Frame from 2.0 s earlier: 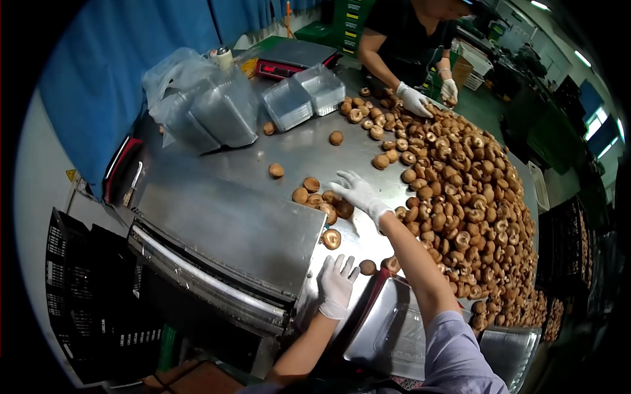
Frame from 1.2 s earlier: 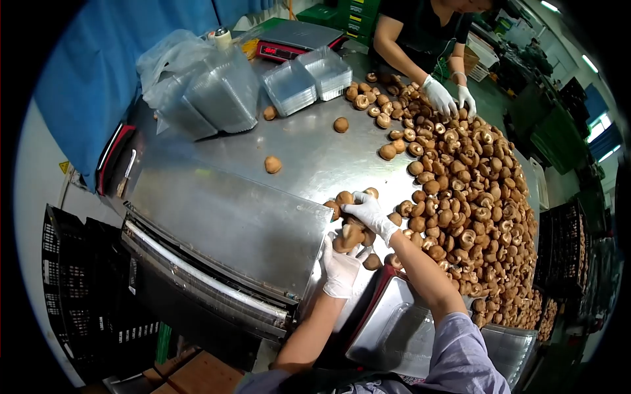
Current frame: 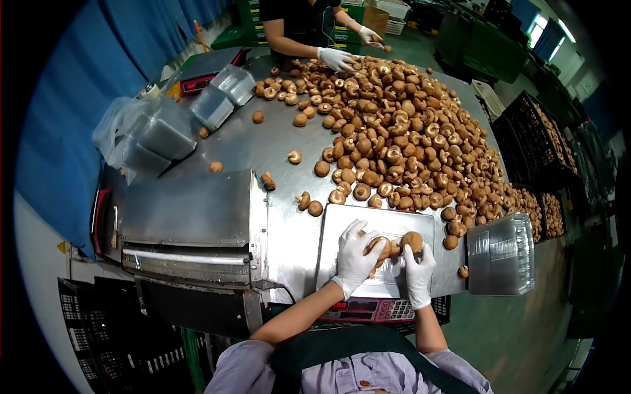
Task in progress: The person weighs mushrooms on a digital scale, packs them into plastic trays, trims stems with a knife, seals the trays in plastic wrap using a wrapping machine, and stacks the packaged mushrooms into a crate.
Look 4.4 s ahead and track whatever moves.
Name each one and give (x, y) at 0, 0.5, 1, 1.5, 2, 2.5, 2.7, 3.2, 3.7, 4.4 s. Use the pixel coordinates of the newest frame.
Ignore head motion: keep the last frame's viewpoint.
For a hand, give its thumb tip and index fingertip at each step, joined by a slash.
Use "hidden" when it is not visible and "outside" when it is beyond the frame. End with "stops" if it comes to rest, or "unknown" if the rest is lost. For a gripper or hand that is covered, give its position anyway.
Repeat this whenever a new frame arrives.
handful of brown mushrooms: (388, 248) (376, 253) stops
brown mushroom: hidden hidden hidden hidden (374, 186) (438, 259) (467, 288) hidden hidden hidden
brown mushroom: hidden hidden hidden (336, 174) (348, 200) (388, 235) (397, 245) (414, 267) (414, 267) hidden
few brown mushrooms: hidden hidden hidden (287, 186) (287, 186) (287, 186) (287, 186) (287, 186) (294, 180) (410, 257)
left hand: (380, 243)/(374, 234) (346, 183)/(323, 159) (347, 183)/(341, 165) (341, 177)/(336, 163) (366, 182)/(379, 196) (411, 242)/(414, 235) (428, 274)/(436, 260) (342, 184)/(324, 167) (309, 183)/(302, 179) (421, 244)/(426, 240)
right hand: (405, 247)/(410, 247) (425, 256)/(431, 253) (433, 271)/(436, 266) (434, 272)/(436, 269) (417, 254)/(424, 242) (431, 266)/(445, 252) (458, 290)/(472, 282) (448, 297)/(458, 290) (444, 289)/(453, 280) (435, 250)/(438, 235)

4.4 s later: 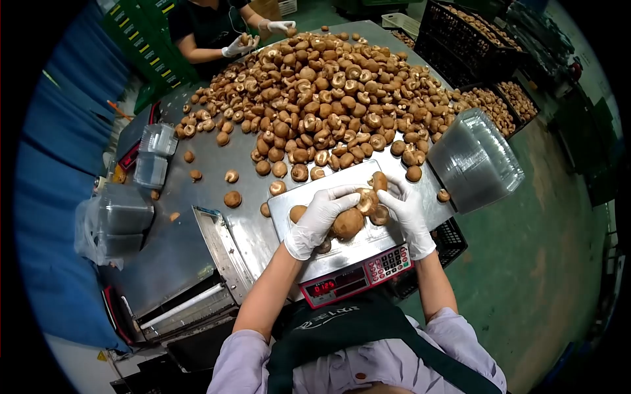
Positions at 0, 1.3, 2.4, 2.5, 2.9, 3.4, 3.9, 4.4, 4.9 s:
clear plastic tray: (345, 217) (345, 217) (345, 217) (345, 217) (340, 219) (305, 214) (167, 261) (158, 278) (158, 277)
handful of brown mushrooms: (330, 225) (330, 225) (330, 225) (330, 225) (330, 225) (282, 219) (153, 268) (147, 285) (147, 284)
few brown mushrooms: (355, 212) (368, 209) (368, 209) (368, 209) (368, 209) (331, 209) (175, 255) (167, 270) (167, 268)
left hand: (355, 194)/(363, 188) (333, 226)/(323, 198) (314, 202)/(305, 182) (279, 196)/(276, 184) (287, 230)/(282, 216) (242, 221)/(244, 205) (140, 267)/(142, 257) (136, 289)/(134, 277) (154, 328)/(155, 322)
right hand: (378, 192)/(378, 175) (383, 243)/(391, 214) (396, 204)/(400, 185) (403, 201)/(404, 186) (392, 200)/(390, 201) (359, 206)/(360, 208) (191, 248)/(195, 250) (183, 271)/(190, 269) (209, 301)/(200, 297)

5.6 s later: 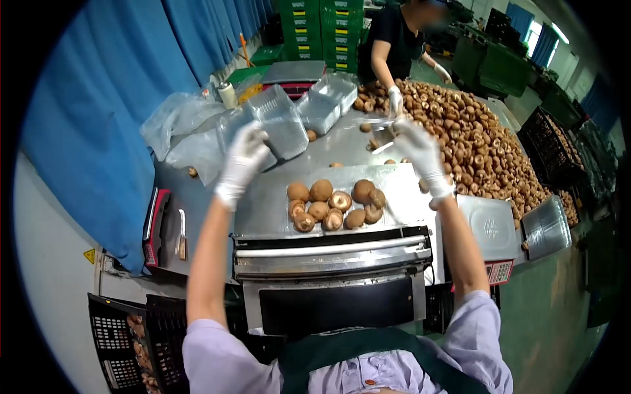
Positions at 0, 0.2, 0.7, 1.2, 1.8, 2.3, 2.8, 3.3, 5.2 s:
clear plastic tray: (335, 205) (335, 205) (336, 205) (341, 245) (345, 311) (353, 329) (358, 347) (374, 332) hidden
sheet of plastic wrap: (333, 158) (334, 190) (336, 204) (342, 241) (346, 310) (354, 321) (360, 341) (384, 313) hidden
handful of brown mushrooms: (317, 205) (317, 205) (320, 205) (322, 246) (327, 312) (337, 333) (338, 357) hidden hidden
few brown mushrooms: (363, 201) (363, 201) (363, 200) (377, 237) (373, 306) (392, 326) hidden hidden hidden
left hand: (262, 152)/(262, 133) (284, 180)/(285, 165) (280, 199)/(282, 199) (278, 244)/(281, 253) (289, 306)/(285, 317) (314, 341)/(322, 329) (340, 349)/(349, 344) (344, 346)/(331, 330) (117, 297)/(117, 295)
right hand: (401, 142)/(398, 131) (375, 180)/(373, 171) (388, 187)/(393, 184) (403, 235)/(401, 240) (404, 296)/(407, 294) (386, 321)/(382, 324) (398, 338)/(364, 345) (340, 299)/(335, 297) (422, 267)/(414, 260)

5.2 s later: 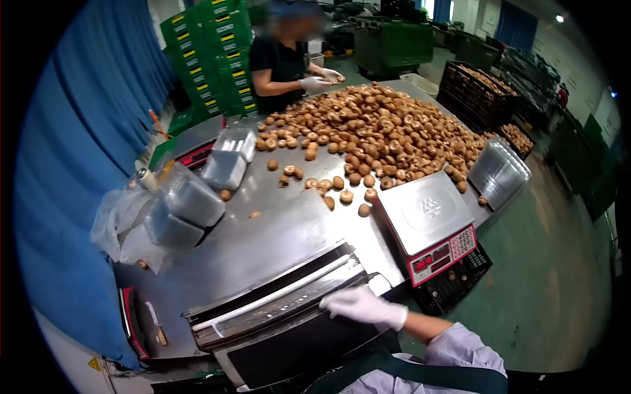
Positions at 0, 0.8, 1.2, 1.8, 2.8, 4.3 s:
clear plastic tray: hidden (497, 170) (496, 172) (426, 206) stops
handful of brown mushrooms: hidden (324, 180) (324, 180) (324, 180) (341, 177) (425, 196)
left hand: (122, 391)/(123, 390) (340, 237)/(337, 229) (336, 198)/(331, 195) (314, 176)/(299, 174) (346, 185)/(325, 174) (422, 216)/(405, 206)
right hand: (349, 289)/(340, 284) (511, 166)/(512, 167) (511, 167)/(512, 172) (443, 213)/(439, 203) (353, 193)/(342, 169) (441, 211)/(428, 183)

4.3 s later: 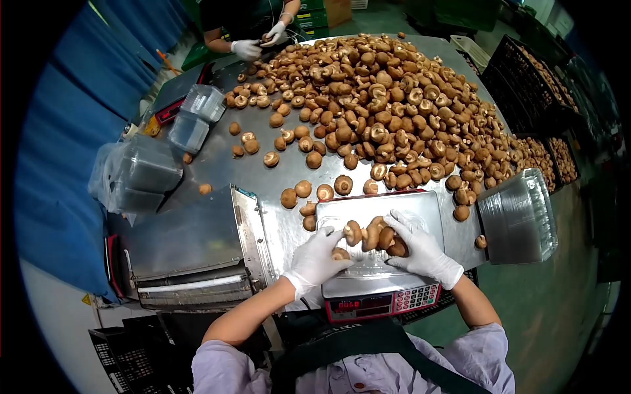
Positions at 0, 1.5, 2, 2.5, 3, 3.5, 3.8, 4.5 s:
wooden-handled knife: (130, 270) (130, 270) (130, 270) (129, 267) (136, 298) (147, 346) (151, 349) (159, 349)
brown mushroom: hidden (241, 244) (165, 337) (177, 369) (164, 355) (151, 342) (152, 345) (150, 350)
left hand: (352, 263)/(340, 238) (212, 259)/(232, 238) (150, 346)/(149, 337) (165, 378)/(163, 369) (150, 364)/(151, 355) (146, 352)/(135, 343) (147, 356)/(136, 346) (143, 361)/(136, 351)
right hand: (390, 261)/(387, 217) (339, 284)/(334, 261) (127, 320)/(123, 311) (138, 288)/(136, 280) (139, 303)/(141, 300) (153, 352)/(155, 346) (157, 355)/(161, 349) (163, 356)/(167, 351)

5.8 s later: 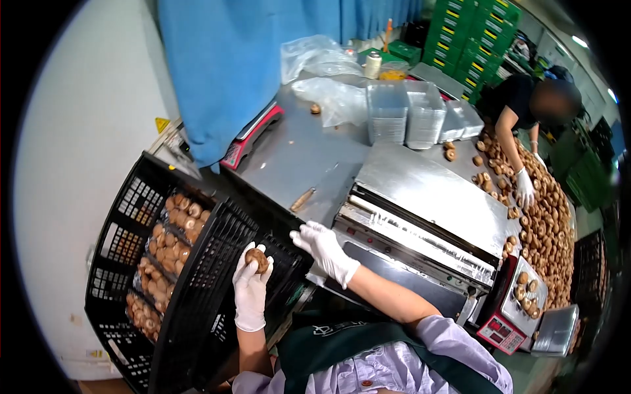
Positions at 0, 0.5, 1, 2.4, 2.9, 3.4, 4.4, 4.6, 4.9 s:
brown mushroom: (256, 260) (363, 230) (522, 282) (517, 293) stops
few brown mushrooms: hidden hidden (493, 241) (493, 241) (496, 234) (500, 229) (524, 277) (520, 275) (524, 271)
left hand: (253, 262)/(253, 244) (386, 236)/(381, 212) (525, 292)/(537, 279) (508, 250)/(504, 227) (507, 251)/(504, 230) (514, 243)/(508, 227) (537, 284)/(539, 270) stops
right hand: (304, 230)/(304, 223) (421, 294)/(411, 289) (534, 323)/(535, 318) (540, 317)/(542, 313) (542, 317)/(544, 313) (542, 321)/(543, 317) (542, 302)/(546, 295) stops

